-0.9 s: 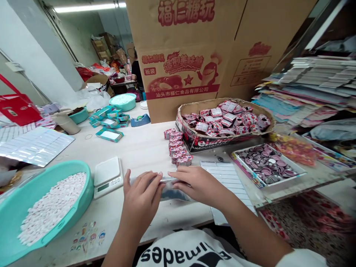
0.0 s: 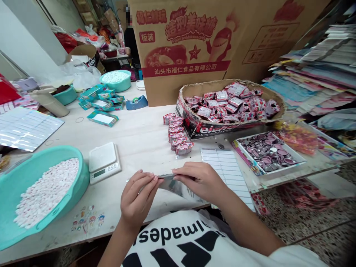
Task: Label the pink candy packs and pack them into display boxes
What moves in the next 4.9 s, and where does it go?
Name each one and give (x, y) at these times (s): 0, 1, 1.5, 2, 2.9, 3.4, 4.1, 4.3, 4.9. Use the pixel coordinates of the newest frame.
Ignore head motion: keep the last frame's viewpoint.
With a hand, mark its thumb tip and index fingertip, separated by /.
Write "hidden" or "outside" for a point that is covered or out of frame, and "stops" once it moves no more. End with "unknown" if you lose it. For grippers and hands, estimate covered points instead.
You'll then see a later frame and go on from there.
holographic label sheet: (174, 185) (171, 183) (164, 185) (161, 179) (147, 159) stops
pink candy pack: (184, 148) (184, 148) (184, 148) (184, 148) (175, 178) (149, 180) stops
pink candy pack: (179, 143) (179, 143) (179, 143) (179, 143) (179, 143) (179, 143) (185, 172) (187, 177) (191, 176)
silver label strip: hidden hidden hidden (132, 173) (123, 207) (138, 194) (177, 192) (177, 187) (186, 175)
left hand: (157, 182)/(159, 180) (158, 184)/(161, 182) (149, 179)/(152, 173) (144, 187)/(144, 189) (115, 206)/(108, 209) (134, 188)/(126, 189) (169, 186)/(162, 189) (174, 183)/(169, 186) (181, 171)/(174, 174)
right hand: (177, 177)/(172, 173) (182, 178)/(178, 172) (172, 180)/(168, 176) (163, 171)/(160, 168) (169, 170)/(167, 160) (160, 182)/(155, 173) (186, 176)/(185, 167) (190, 183)/(188, 172) (193, 175)/(192, 177)

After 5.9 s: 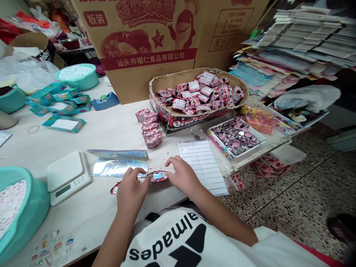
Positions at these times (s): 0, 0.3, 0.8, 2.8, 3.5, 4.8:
pink candy pack: (157, 177) (159, 175) (158, 177) (155, 188) (168, 196) (121, 200)
silver label strip: (157, 176) (159, 171) (158, 176) (157, 179) (169, 186) (122, 194)
crumpled silver foil scrap: hidden hidden hidden (146, 179) (160, 190) (87, 207)
left hand: (149, 175)/(146, 176) (154, 173)/(154, 170) (149, 175)/(151, 174) (154, 206)/(151, 197) (154, 195)/(160, 196) (77, 233)/(78, 235)
right hand: (167, 172)/(165, 168) (161, 174)/(159, 167) (164, 174)/(160, 173) (157, 193)/(153, 175) (173, 199)/(166, 182) (119, 199)/(121, 193)

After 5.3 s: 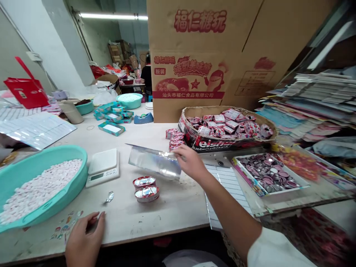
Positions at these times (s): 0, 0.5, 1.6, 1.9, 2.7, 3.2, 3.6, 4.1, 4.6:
holographic label sheet: (155, 161) (193, 189) (194, 195) (196, 196) (191, 196) stops
pink candy pack: (179, 156) (179, 156) (179, 156) (179, 156) (179, 156) (180, 156) (181, 164) (186, 157) (180, 163)
silver label strip: hidden hidden (197, 195) (199, 194) (180, 206) (176, 169) (177, 162) (186, 154) (180, 158)
left hand: (105, 212)/(100, 213) (183, 209)/(192, 205) (191, 197)/(192, 194) (192, 197)/(193, 196) (174, 200)/(167, 200) (175, 163)/(166, 166) (180, 158)/(174, 164) (184, 148)/(178, 153) (176, 156)/(172, 161)
right hand: (174, 156)/(167, 154) (234, 200)/(222, 196) (210, 198)/(205, 192) (212, 198)/(207, 193) (210, 205)/(207, 183) (183, 156)/(183, 151) (186, 166)/(183, 162) (191, 151)/(186, 151) (186, 159)/(183, 155)

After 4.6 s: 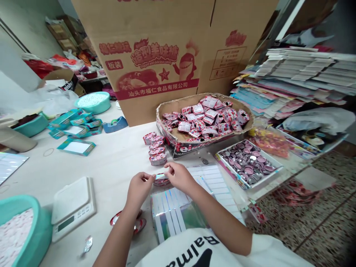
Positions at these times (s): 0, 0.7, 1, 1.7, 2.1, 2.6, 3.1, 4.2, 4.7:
holographic label sheet: (177, 214) (177, 214) (177, 214) (184, 213) (185, 212) (186, 211) (187, 211) (188, 215) (188, 215)
pink candy pack: (158, 159) (158, 159) (158, 159) (158, 159) (158, 159) (158, 159) (158, 159) (158, 160) (166, 179)
silver label strip: hidden hidden hidden hidden hidden hidden (212, 243) (172, 178) (184, 181)
left hand: (155, 174)/(152, 180) (156, 177)/(151, 177) (162, 176)/(160, 177) (184, 217)/(184, 201) (184, 217)/(185, 208) (185, 217)/(185, 209) (183, 214)/(185, 209) (156, 163)/(156, 160) (164, 180)/(166, 179)
right hand: (167, 173)/(163, 169) (169, 173)/(166, 165) (164, 175)/(165, 174) (195, 209)/(191, 199) (196, 209)/(193, 204) (200, 217)/(196, 210) (219, 253)/(223, 252) (181, 177)/(185, 178) (188, 183)/(191, 183)

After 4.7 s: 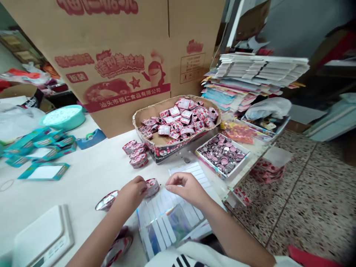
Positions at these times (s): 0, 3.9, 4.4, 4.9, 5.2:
pink candy pack: (150, 188) (117, 200) (111, 203) stops
silver label strip: (162, 186) hidden (107, 201) stops
left hand: (146, 189)/(149, 188) (131, 193)/(128, 188) (175, 221)/(175, 212) (177, 223)/(176, 213) (176, 222)/(174, 218)
right hand: (166, 188)/(169, 187) (176, 215)/(173, 204) (180, 203)/(177, 206) unknown

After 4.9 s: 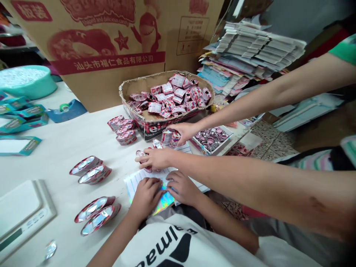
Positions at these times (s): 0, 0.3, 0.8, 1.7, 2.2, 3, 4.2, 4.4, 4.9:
pink candy pack: (143, 158) (143, 158) (147, 166) (142, 157) stops
silver label strip: hidden hidden (175, 193) (180, 176) (154, 160) (189, 152) (192, 154) (191, 155) (193, 152)
left hand: (163, 190)/(163, 183) (162, 190)/(161, 187) (162, 173)/(141, 154) (138, 168)/(139, 151) (125, 141)/(119, 129) (136, 136)/(129, 117) (127, 141)/(119, 120) (127, 141)/(120, 122) (124, 144)/(119, 122)

